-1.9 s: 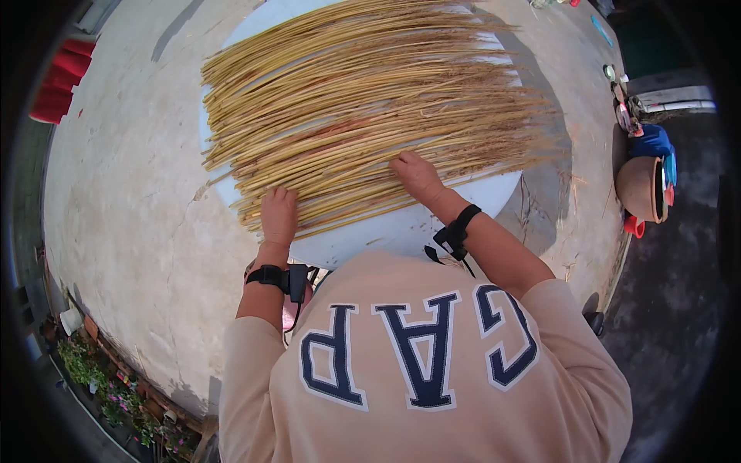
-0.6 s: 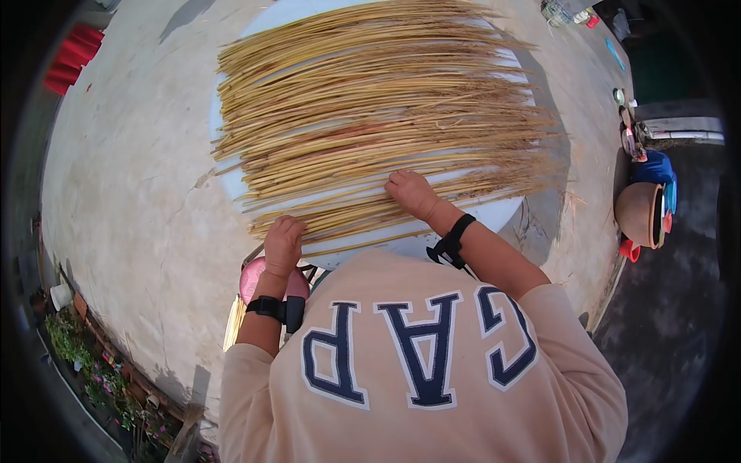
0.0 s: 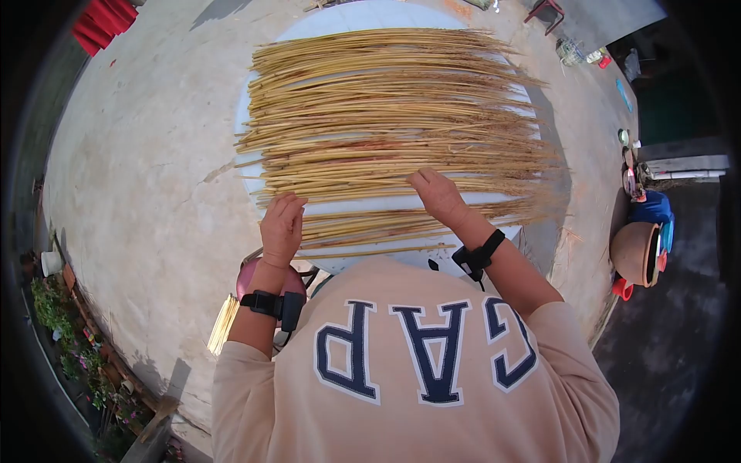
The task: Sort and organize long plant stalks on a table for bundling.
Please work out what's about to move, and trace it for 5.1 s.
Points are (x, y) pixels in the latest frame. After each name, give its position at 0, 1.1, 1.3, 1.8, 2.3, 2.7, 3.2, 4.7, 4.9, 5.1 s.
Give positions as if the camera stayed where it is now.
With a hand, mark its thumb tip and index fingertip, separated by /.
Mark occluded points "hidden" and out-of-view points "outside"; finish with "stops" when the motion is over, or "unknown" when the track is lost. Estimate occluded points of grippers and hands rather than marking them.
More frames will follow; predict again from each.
bunch of long dried stalks with seed heads: hidden (127, 209) (127, 193) (159, 171) (322, 130) (288, 125) (156, 273) (148, 249) (143, 288) (143, 300)
spread pile of long dried stalks: (388, 137) (398, 136) (393, 135) (391, 135) (391, 135) (391, 135) (402, 133) (410, 139) (401, 140) (399, 141)
left hand: (302, 212)/(306, 200) (188, 257)/(197, 248) (193, 256)/(203, 249) (204, 229)/(215, 219) (295, 184)/(303, 165) (287, 152)/(301, 172) (146, 260)/(187, 268) (148, 208)/(181, 186) (129, 270)/(160, 233) (131, 281)/(159, 245)
right hand: (420, 190)/(412, 185) (431, 190)/(433, 187) (430, 191)/(432, 190) (439, 187)/(435, 182) (452, 164)/(443, 158) (505, 119)/(508, 112) (439, 180)/(439, 177) (431, 192)/(430, 189) (422, 208)/(419, 206) (425, 201)/(423, 198)

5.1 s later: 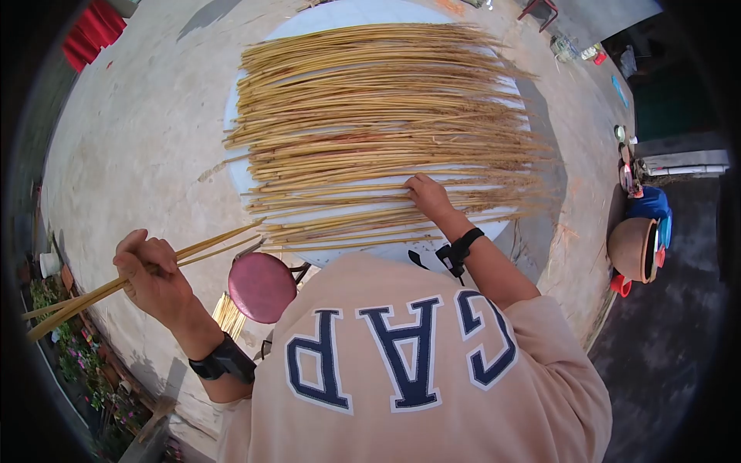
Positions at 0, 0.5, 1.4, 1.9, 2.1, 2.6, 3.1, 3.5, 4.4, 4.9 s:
bunch of long dried stalks with seed heads: (125, 280) (125, 286) (129, 270) (133, 266) (135, 264) (121, 239) (389, 169) (330, 123) (113, 244) (426, 144)
left hand: (115, 262)/(141, 229) (122, 264)/(147, 235) (130, 247)/(159, 223) unknown
right hand: (410, 192)/(408, 190) (411, 193)/(409, 189) (403, 198)/(403, 197) (399, 195)/(397, 191) (397, 198)/(396, 193) (399, 193)/(396, 188) (401, 166)/(402, 160) (464, 160)/(472, 146) (438, 165)/(432, 173) (490, 133)/(472, 133)

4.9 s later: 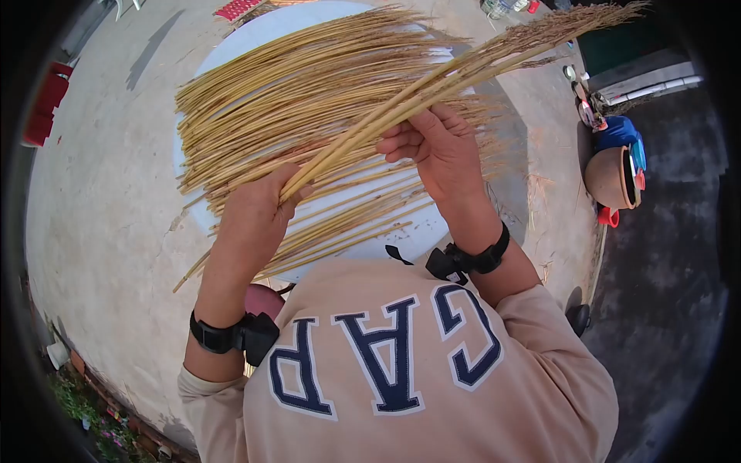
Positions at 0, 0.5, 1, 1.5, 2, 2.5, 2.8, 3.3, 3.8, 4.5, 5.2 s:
bunch of long dried stalks with seed heads: (353, 139) (168, 190) (173, 212) (159, 224) (357, 189) (256, 147) (100, 254) (106, 239) (268, 120) (155, 116) (107, 282)
spread pile of long dried stalks: (324, 122) (333, 131) (324, 137) (328, 137) (342, 126) (342, 126) (342, 128) (335, 133) (342, 125) stops
left hand: (297, 186)/(295, 174) (196, 236)/(202, 243) (197, 251)/(204, 255) (196, 249)/(200, 241) (307, 206)/(308, 190) (220, 215)/(220, 220) (137, 239)/(147, 243) (162, 249)/(167, 244) (262, 201)/(264, 196) (189, 196)/(188, 195) (132, 262)/(141, 240)
right hand: (416, 109)/(397, 115) (387, 216)/(382, 213) (379, 207)/(377, 202) (378, 208)/(375, 205) (367, 186)/(365, 181) (452, 159)/(459, 146) (405, 179)/(402, 177) (407, 182)/(396, 178) (442, 162)/(443, 163) (409, 151)/(405, 139) (397, 177)/(391, 173)

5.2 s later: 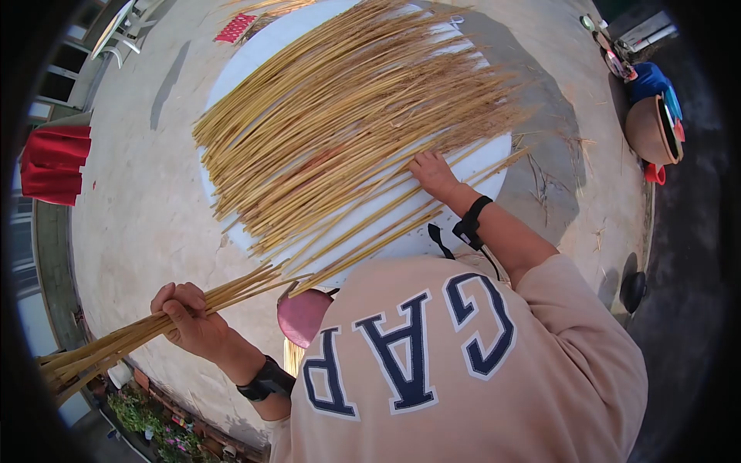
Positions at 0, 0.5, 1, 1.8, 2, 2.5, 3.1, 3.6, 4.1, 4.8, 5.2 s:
bunch of long dried stalks with seed heads: (148, 328) (147, 308) (146, 312) (144, 299) (138, 288) (106, 234) (96, 306) (149, 358) (152, 368) (160, 369) (159, 368)
spread pile of long dried stalks: (350, 133) (352, 128) (336, 130) (336, 130) (336, 130) (336, 130) (336, 130) (341, 139) (335, 141) (332, 141) (329, 143)
single long dried stalk: hidden hidden (394, 165) (453, 124) (466, 109) (420, 56) hidden hidden hidden hidden hidden
left hand: (165, 309)/(170, 289) (171, 287)/(180, 268) (169, 288)/(178, 271) (169, 271)/(178, 255) (170, 260)/(180, 246) (172, 213)/(189, 196) (150, 286)/(157, 283) (151, 336)/(153, 320) (156, 343)/(158, 326) (161, 352)/(163, 334) (161, 347)/(165, 328)
right hand: (420, 171)/(413, 168) (425, 171)/(419, 166) (432, 158)/(423, 156) (505, 110)/(499, 108) (531, 95)/(523, 93) (525, 10)/outside (360, 127)/(348, 106) (397, 200)/(379, 184) (400, 188)/(393, 185) (386, 180)/(371, 178) (371, 176)/(357, 172)

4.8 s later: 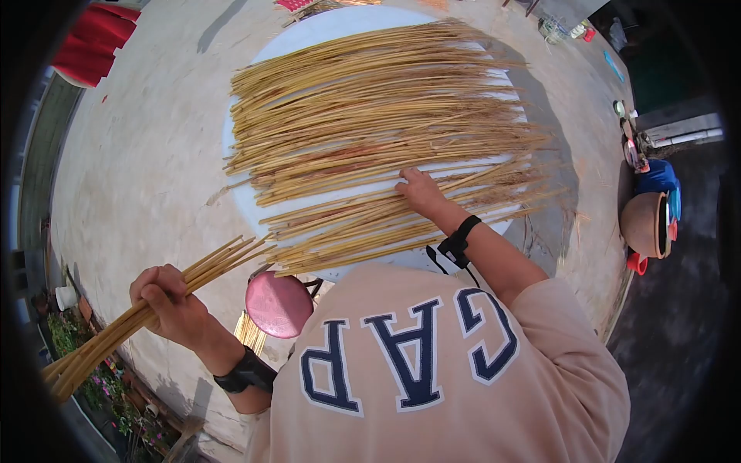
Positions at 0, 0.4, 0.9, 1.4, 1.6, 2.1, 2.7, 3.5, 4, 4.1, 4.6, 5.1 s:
bunch of long dried stalks with seed heads: (139, 313) (138, 312) (140, 295) (142, 290) (145, 286) (146, 287) (148, 297) (128, 280) (395, 138) (408, 162) (150, 202) (116, 218)
left hand: (147, 293)/(154, 272) (150, 287)/(159, 267) (153, 276)/(164, 254) (156, 271)/(167, 250) (158, 268)/(169, 247) (163, 266)/(173, 245) (174, 270)/(185, 250) (160, 246)/(170, 233) (324, 164)/(335, 143) (346, 174)/(359, 152) (175, 273)/(180, 277) (154, 250)/(161, 254)
right hand: (410, 193)/(397, 186) (396, 185)/(385, 176) (399, 199)/(388, 180) (397, 161)/(389, 143) (396, 157)/(386, 140) (398, 164)/(387, 157) (384, 145)/(381, 140) (390, 145)/(387, 139) (409, 160)/(399, 153) (409, 156)/(402, 146) (546, 112)/(535, 85) (349, 71)/(356, 61)

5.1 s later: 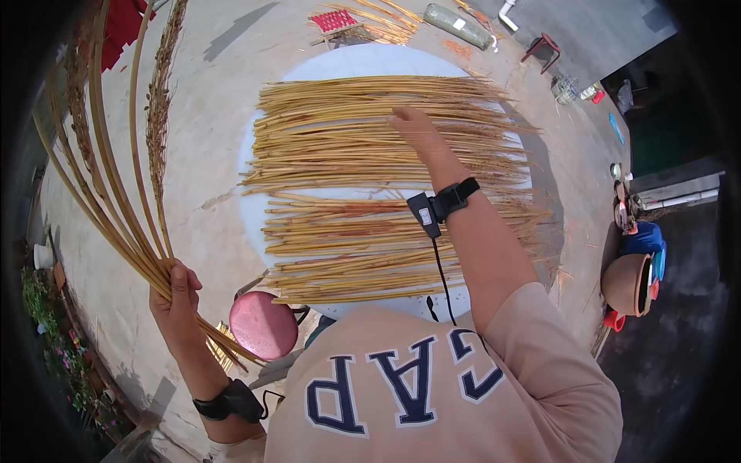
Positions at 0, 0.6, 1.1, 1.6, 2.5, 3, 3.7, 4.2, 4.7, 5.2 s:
bunch of long dried stalks with seed heads: (133, 220) (150, 223) (158, 229) (161, 230) (163, 225) (178, 215) (332, 201) (166, 205) (144, 268) (162, 234)
left hand: (172, 265)/(179, 270) (193, 272)/(196, 276) (199, 274)/(201, 275) (203, 277)/(204, 278) (205, 273)/(207, 275) (218, 263)/(222, 263) (291, 258)/(285, 250) (194, 287)/(190, 285) (191, 338)/(187, 340) (205, 307)/(201, 309)
right hand: (389, 119)/(395, 109) (377, 204)/(372, 195) (368, 193)/(369, 186) (374, 188)/(370, 181) (377, 191)/(377, 188) (354, 202)/(350, 197) (426, 192)/(429, 175) (422, 171)/(429, 158) (384, 151)/(384, 149) (426, 169)/(425, 164)

